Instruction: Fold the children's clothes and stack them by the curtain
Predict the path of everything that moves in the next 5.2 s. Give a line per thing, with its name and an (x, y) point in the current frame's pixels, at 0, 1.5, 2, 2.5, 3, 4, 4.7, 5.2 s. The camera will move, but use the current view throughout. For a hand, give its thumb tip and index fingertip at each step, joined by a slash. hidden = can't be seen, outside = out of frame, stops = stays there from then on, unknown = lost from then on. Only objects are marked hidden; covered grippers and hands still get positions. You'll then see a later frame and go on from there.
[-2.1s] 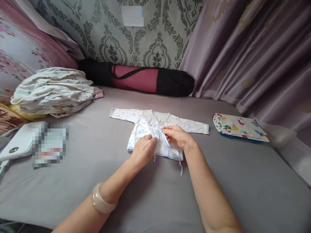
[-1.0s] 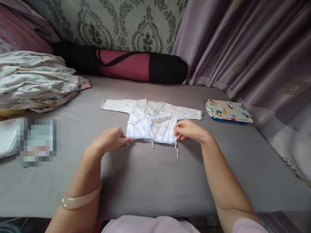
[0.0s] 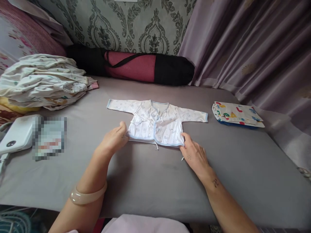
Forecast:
left hand: (126, 137)/(127, 132) (143, 140)/(149, 145) (151, 121)/(156, 122) (154, 117)/(157, 118) (158, 113)/(158, 115) (155, 119)/(154, 118) (149, 128)/(151, 131) (153, 137)/(157, 136)
right hand: (184, 146)/(182, 136) (180, 144)/(170, 141) (163, 114)/(158, 115) (164, 116)/(161, 115) (162, 111)/(160, 111) (161, 112)/(160, 110) (154, 137)/(155, 132) (162, 133)/(158, 129)

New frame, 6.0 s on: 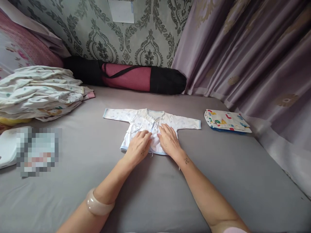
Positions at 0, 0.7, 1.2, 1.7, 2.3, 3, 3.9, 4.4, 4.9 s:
left hand: (150, 141)/(153, 136) (158, 134)/(159, 127) (159, 132)/(159, 132) (171, 124)/(168, 118) (171, 124)/(167, 117) (172, 124)/(167, 117) (156, 140)/(151, 130) (142, 129)/(147, 129) (112, 109)/(106, 112)
right hand: (159, 134)/(157, 129) (161, 134)/(166, 125) (171, 155)/(167, 151) (173, 123)/(173, 117) (182, 122)/(184, 118) (195, 125)/(198, 120) (155, 122)/(154, 116) (143, 116)/(142, 117) (136, 117)/(140, 110)

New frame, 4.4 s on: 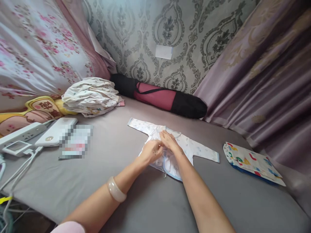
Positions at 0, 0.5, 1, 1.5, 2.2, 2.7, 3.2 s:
left hand: (159, 145)/(163, 146) (135, 119)/(129, 120) (130, 117)/(130, 118) (135, 117)/(132, 115) (149, 128)/(145, 123) (136, 122)/(132, 118) (134, 120)/(129, 115)
right hand: (161, 133)/(159, 133) (154, 131)/(158, 126) (154, 131)/(161, 127) (154, 132)/(163, 128) unknown

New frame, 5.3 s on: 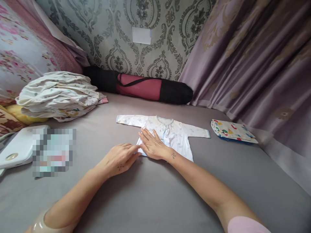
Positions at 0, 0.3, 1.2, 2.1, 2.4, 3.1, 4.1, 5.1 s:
white baby shirt with blue trim: (164, 137) (164, 137) (164, 137) (162, 137) (162, 137) (162, 137) (162, 137) (157, 139)
right hand: (140, 145)/(138, 134) (133, 159)/(132, 144) (167, 149)/(166, 149) (165, 136)/(167, 129) (163, 136)/(166, 129) (163, 176)/(158, 163) (191, 180)/(183, 161) (207, 133)/(207, 133)

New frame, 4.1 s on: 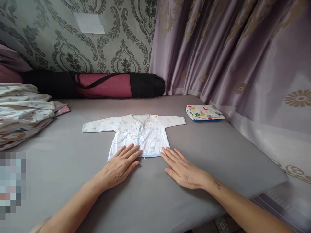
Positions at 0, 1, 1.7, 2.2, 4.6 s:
left hand: (137, 164)/(143, 152) (134, 158)/(140, 152) (156, 129)/(158, 123) (160, 127)/(159, 119) (138, 119)/(140, 117)
right hand: (166, 170)/(160, 154) (182, 119)/(183, 119) (182, 112)/(181, 115) (182, 109)/(181, 110) unknown

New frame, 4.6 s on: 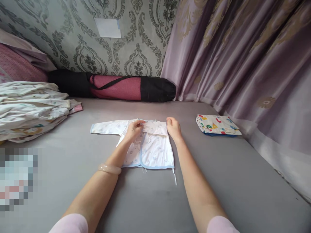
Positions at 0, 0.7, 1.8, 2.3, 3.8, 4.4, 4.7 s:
left hand: (144, 126)/(146, 123) (144, 128)/(147, 123) (147, 127)/(150, 121) (150, 131)/(148, 125) (98, 129)/(98, 127) (99, 123)/(99, 126) (95, 119)/(96, 124)

